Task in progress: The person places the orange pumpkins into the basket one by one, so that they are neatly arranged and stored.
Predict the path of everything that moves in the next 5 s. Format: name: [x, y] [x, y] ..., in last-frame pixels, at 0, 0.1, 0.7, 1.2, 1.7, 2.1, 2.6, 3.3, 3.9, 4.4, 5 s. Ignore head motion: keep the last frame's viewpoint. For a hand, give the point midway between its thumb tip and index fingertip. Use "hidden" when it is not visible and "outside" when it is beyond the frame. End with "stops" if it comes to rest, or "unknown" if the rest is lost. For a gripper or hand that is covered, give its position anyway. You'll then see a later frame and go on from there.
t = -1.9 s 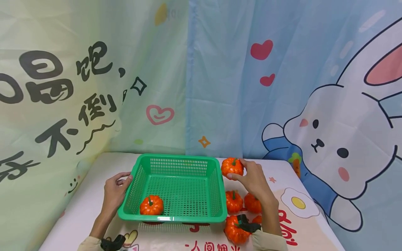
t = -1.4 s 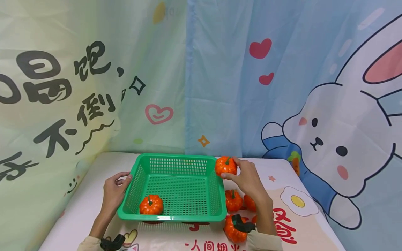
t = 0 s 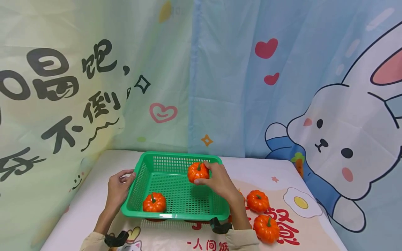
small orange pumpkin: [199, 173] [196, 173] [185, 174] [178, 173] [173, 172] [170, 172] [167, 173] [164, 177] [163, 181] stops
right hand: [204, 170] [201, 170] [190, 171] [182, 170] [177, 174] [174, 174] [172, 174] [170, 176] stops

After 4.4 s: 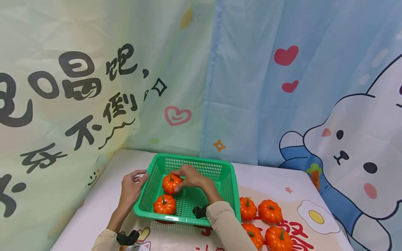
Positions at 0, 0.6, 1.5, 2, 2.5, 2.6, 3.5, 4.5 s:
right hand: [179, 180] [179, 181] [178, 181] [180, 179] [184, 177] [186, 177] [210, 177] [243, 179]

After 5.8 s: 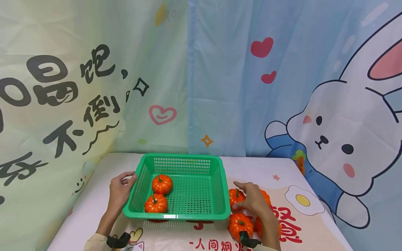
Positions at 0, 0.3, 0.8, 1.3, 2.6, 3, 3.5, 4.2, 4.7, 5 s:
small orange pumpkin: [236, 199] [236, 198] [237, 198] [237, 197] [244, 193] [245, 190] [241, 190] [234, 187] [226, 187] [220, 188]
right hand: [237, 191] [236, 193] [235, 194] [236, 193] [244, 189] [244, 186] [240, 186] [234, 184] [226, 183] [220, 185]

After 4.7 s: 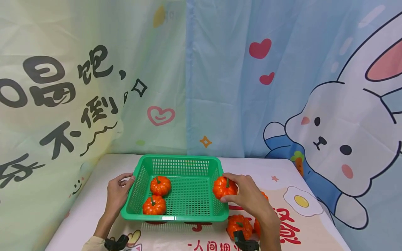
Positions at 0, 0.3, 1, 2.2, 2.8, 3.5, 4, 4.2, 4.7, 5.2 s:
small orange pumpkin: [225, 188] [218, 189] [205, 194] [190, 201] [187, 202] [183, 204] [180, 205] stops
right hand: [225, 185] [218, 187] [204, 192] [190, 199] [186, 200] [183, 201] stops

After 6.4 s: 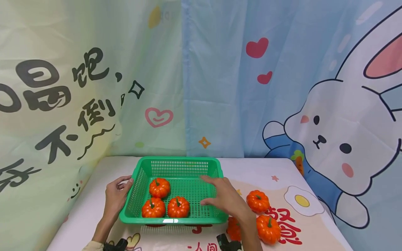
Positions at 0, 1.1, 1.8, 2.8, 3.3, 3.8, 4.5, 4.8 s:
small orange pumpkin: [258, 201] [258, 201] [258, 201] [256, 200] [256, 199] [256, 197] [252, 195] [251, 194]
right hand: [205, 188] [244, 183] [255, 191] [257, 195] [257, 194] [256, 194] [252, 192] [251, 191]

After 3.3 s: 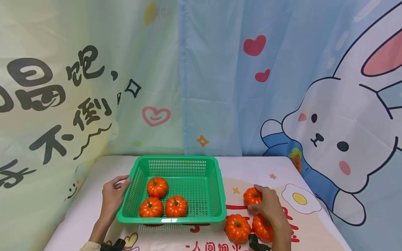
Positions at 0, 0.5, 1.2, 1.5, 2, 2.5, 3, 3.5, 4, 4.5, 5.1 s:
small orange pumpkin: [254, 197] [254, 196] [250, 193] [249, 193] [245, 189] [240, 184] [230, 181] [218, 180] [208, 180] [197, 181] [190, 181]
right hand: [255, 193] [254, 192] [250, 190] [249, 189] [246, 186] [240, 182] [232, 178] [219, 177] [209, 179] [199, 180] [193, 181]

